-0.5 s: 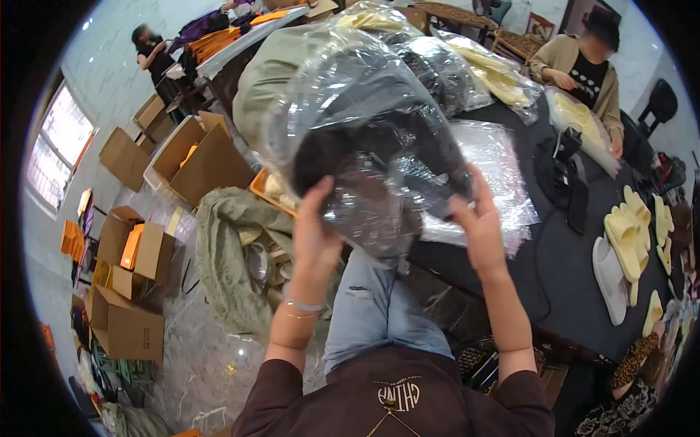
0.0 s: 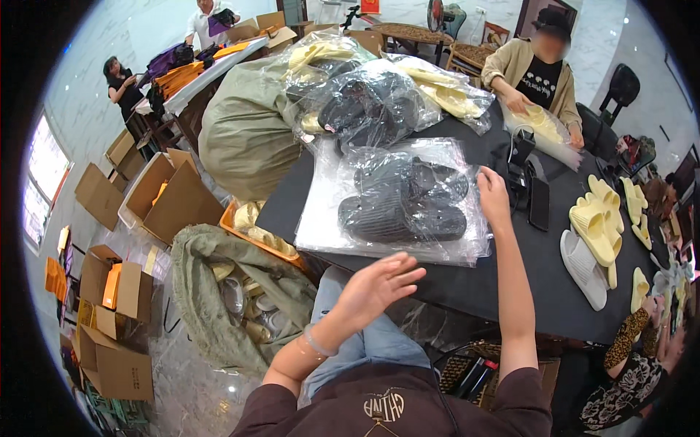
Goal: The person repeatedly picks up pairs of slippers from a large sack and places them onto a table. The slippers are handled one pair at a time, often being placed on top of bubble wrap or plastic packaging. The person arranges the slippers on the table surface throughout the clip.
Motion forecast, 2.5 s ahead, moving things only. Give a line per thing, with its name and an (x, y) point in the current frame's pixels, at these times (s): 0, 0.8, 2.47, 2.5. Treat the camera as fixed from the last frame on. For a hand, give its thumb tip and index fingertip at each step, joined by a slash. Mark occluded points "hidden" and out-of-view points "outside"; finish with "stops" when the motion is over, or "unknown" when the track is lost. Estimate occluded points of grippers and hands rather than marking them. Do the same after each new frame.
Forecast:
left hand: (392, 258)/(406, 252) (335, 229)/(325, 233) (332, 233)/(319, 242) (332, 234)/(319, 242)
right hand: (479, 173)/(483, 170) (488, 186)/(475, 188) (487, 259)/(479, 252) (488, 261)/(478, 252)

